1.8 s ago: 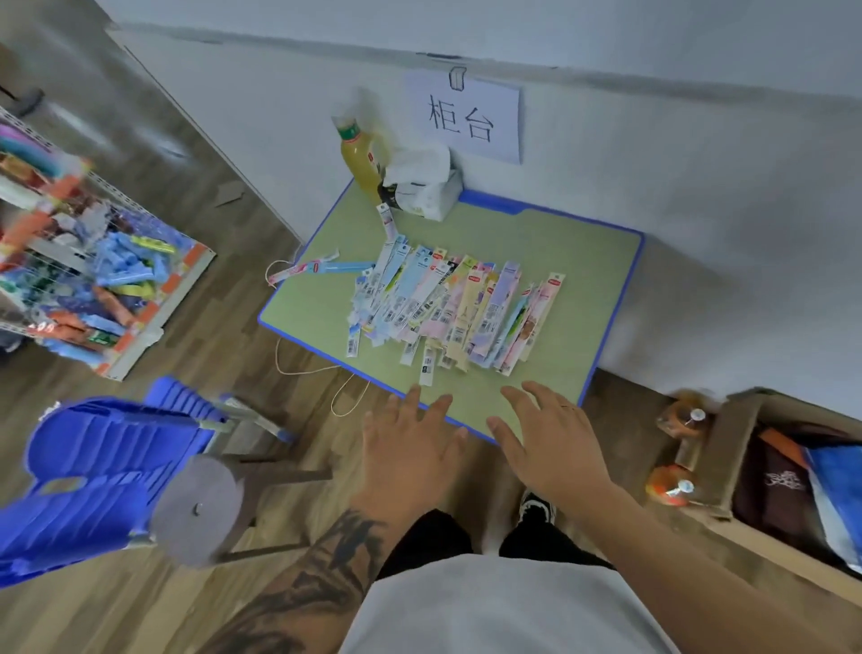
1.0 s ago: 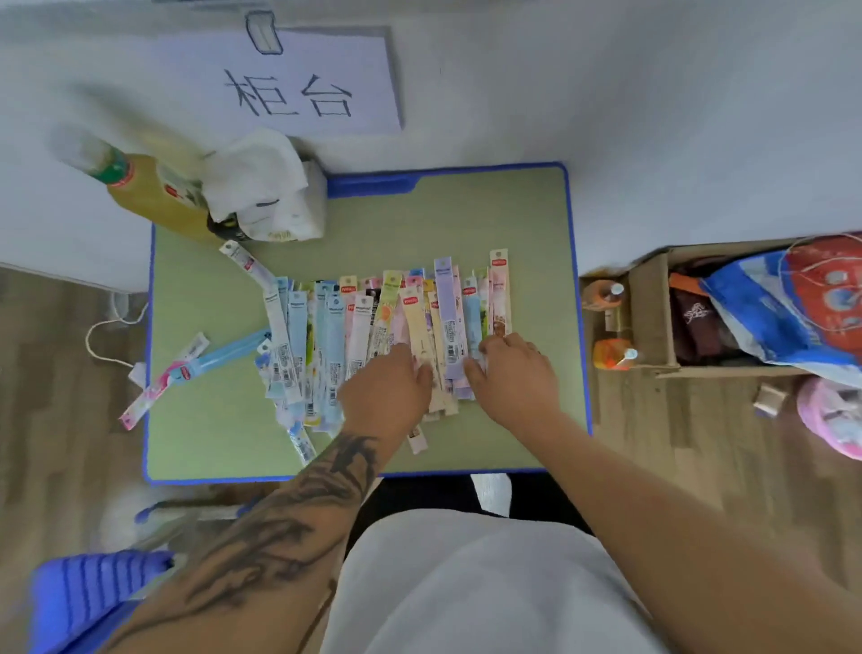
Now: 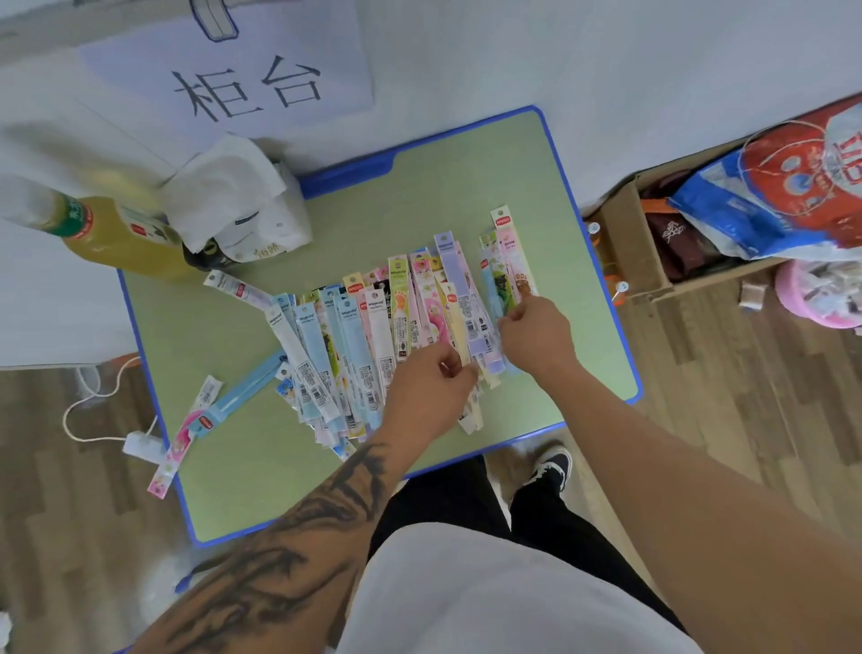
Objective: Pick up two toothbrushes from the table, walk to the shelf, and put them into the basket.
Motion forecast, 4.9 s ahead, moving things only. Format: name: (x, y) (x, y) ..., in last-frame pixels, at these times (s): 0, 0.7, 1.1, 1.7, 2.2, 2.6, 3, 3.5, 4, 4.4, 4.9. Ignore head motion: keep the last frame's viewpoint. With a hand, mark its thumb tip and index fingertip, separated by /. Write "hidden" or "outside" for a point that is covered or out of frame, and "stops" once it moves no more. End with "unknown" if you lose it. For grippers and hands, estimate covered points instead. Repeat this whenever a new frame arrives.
yellow toothbrush packet: (459, 340) (772, 457) outside outside outside outside outside outside hidden hidden hidden
light blue toothbrush packet: (496, 307) (811, 444) outside outside outside outside outside hidden hidden hidden hidden
left hand: (473, 363)/(456, 382) (781, 480)/(786, 467) outside outside outside outside outside outside unknown
right hand: (508, 320)/(509, 327) (851, 470)/(859, 451) outside outside outside outside outside unknown

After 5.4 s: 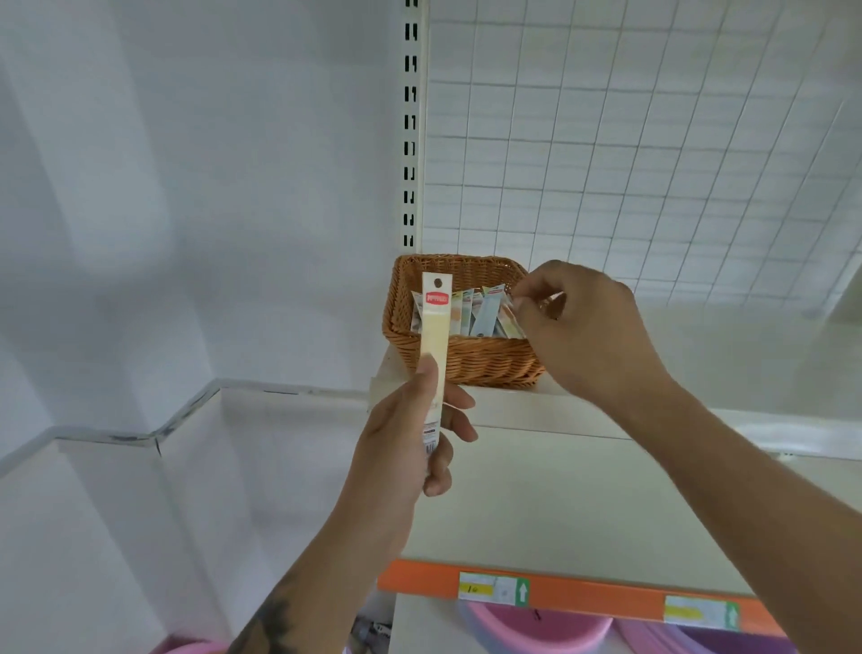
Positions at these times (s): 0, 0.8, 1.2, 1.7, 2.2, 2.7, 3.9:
yellow toothbrush packet: (432, 361) (467, 294) (423, 311) (419, 312) (419, 312) hidden hidden
left hand: (429, 363)/(470, 404) (443, 411)/(438, 374) (442, 486)/(415, 395) (439, 484)/(415, 397) (406, 564)/(370, 500) outside unknown
right hand: (528, 296)/(515, 298) (476, 328)/(473, 311) (434, 299)/(436, 297) (455, 305)/(452, 305) (458, 582)/(459, 519) outside unknown

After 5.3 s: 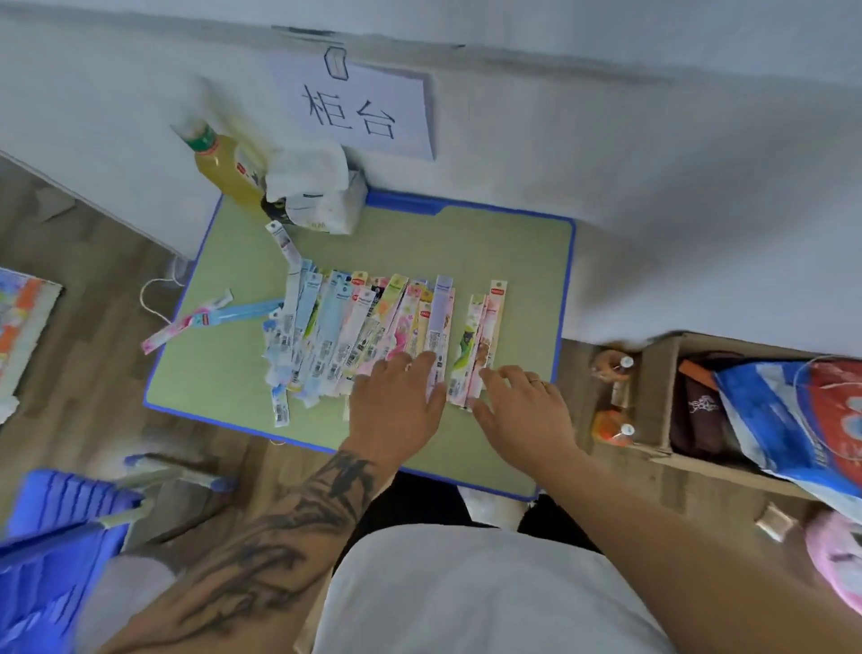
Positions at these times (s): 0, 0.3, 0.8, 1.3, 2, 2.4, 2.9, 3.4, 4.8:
lavender toothbrush packet: (438, 330) (438, 330) (433, 320) (443, 332) outside outside outside outside hidden
green cartoon toothbrush packet: (466, 349) (466, 349) (469, 352) (469, 355) outside outside outside outside hidden
left hand: (440, 382)/(429, 355) (430, 329)/(417, 335) (421, 338)/(415, 343) (433, 348)/(421, 354) outside outside outside outside unknown
right hand: (475, 397)/(487, 374) (456, 363)/(475, 377) (466, 372)/(469, 376) (451, 374)/(461, 385) outside outside outside outside unknown

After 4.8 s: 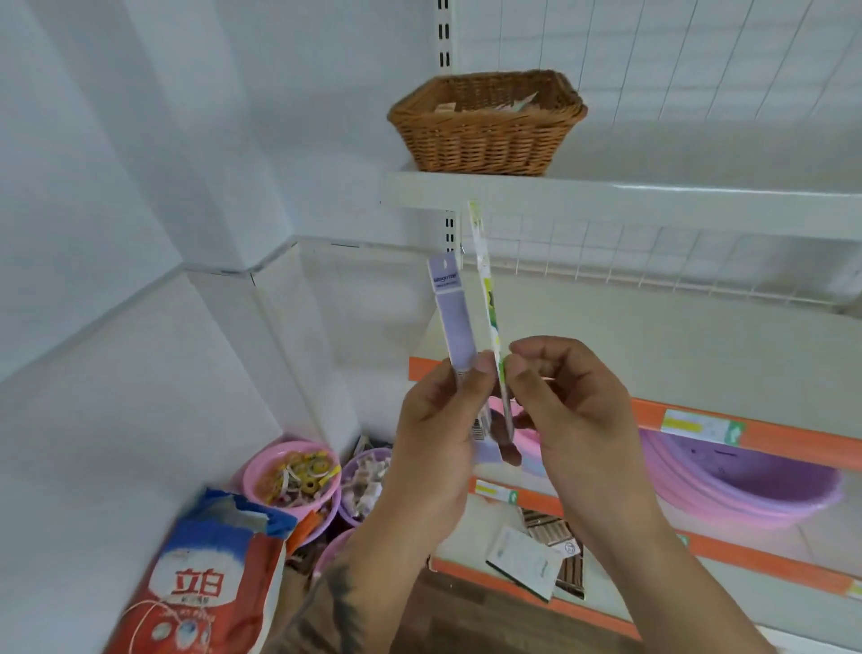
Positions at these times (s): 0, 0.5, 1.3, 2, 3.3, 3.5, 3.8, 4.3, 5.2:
lavender toothbrush packet: (458, 340) (467, 267) (445, 208) (472, 206) (528, 105) (528, 105) (528, 105) hidden hidden
green cartoon toothbrush packet: (492, 324) (520, 251) (533, 82) (547, 108) (547, 108) (547, 108) (547, 108) hidden hidden
left hand: (493, 360)/(511, 365) (502, 283)/(499, 321) (444, 183)/(460, 208) (447, 180)/(491, 206) (468, 290)/(455, 206) (466, 288)/(455, 207) (450, 329)/(433, 276) (332, 646)/(301, 614) unknown
right hand: (514, 365)/(511, 363) (547, 297)/(548, 289) (535, 70)/(534, 74) (529, 124)/(522, 121) (569, 81)/(560, 87) (542, 99)/(556, 91) (487, 289)/(499, 244) (346, 605)/(341, 564) unknown

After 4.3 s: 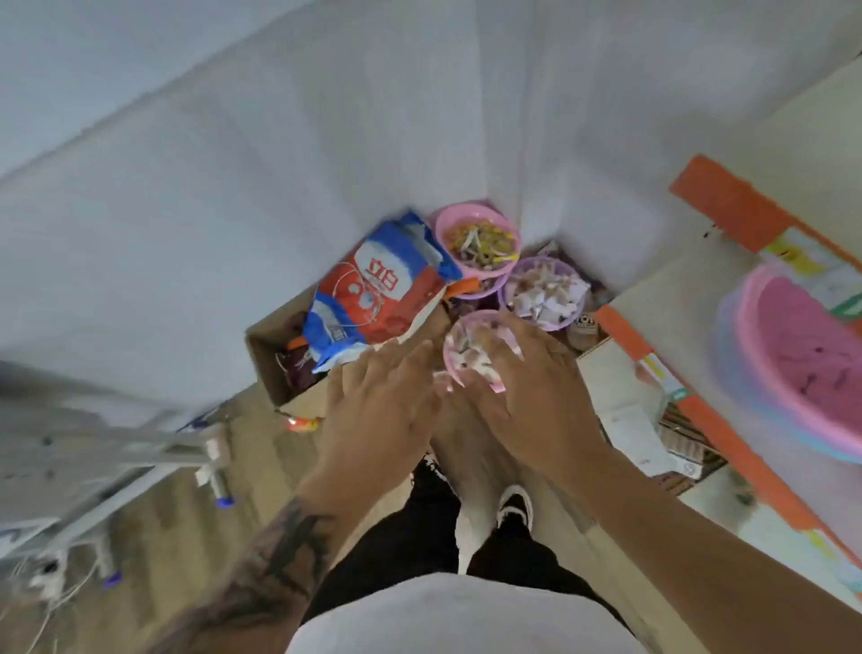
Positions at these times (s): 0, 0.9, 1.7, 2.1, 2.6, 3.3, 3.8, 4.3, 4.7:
left hand: (439, 385)/(429, 344) outside outside outside outside outside outside outside outside
right hand: (466, 365)/(478, 332) outside/(33, 585) outside outside outside outside outside outside outside

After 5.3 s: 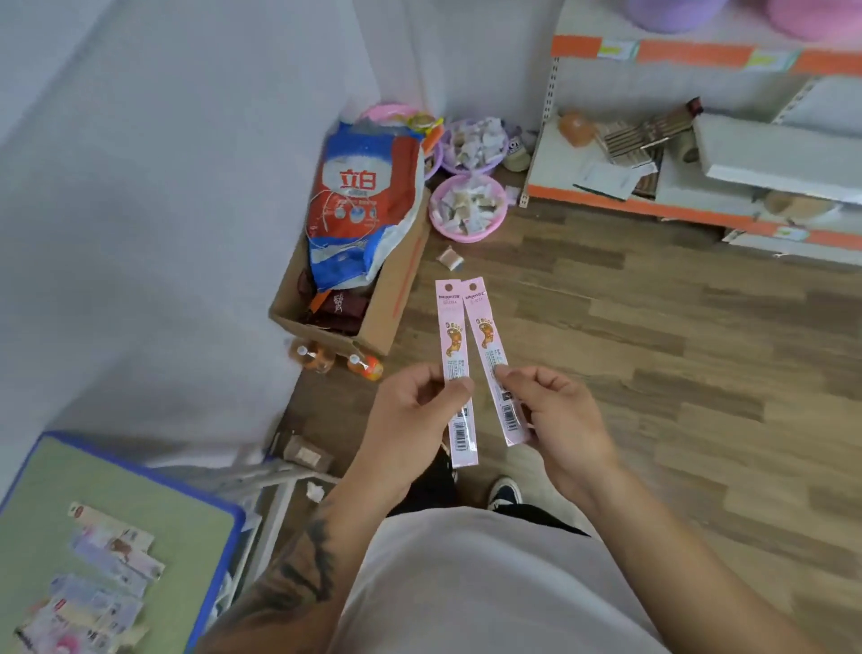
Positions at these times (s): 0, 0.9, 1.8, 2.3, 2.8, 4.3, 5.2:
pink footprint toothbrush packet: (457, 372) (542, 33) outside outside outside outside outside
pink footprint toothbrush packet: (494, 361) (566, 31) outside outside outside outside outside
left hand: (464, 382)/(475, 372) (549, 21)/(556, 25) outside outside outside outside outside
right hand: (498, 371)/(491, 386) (570, 63)/(557, 63) outside outside outside outside outside

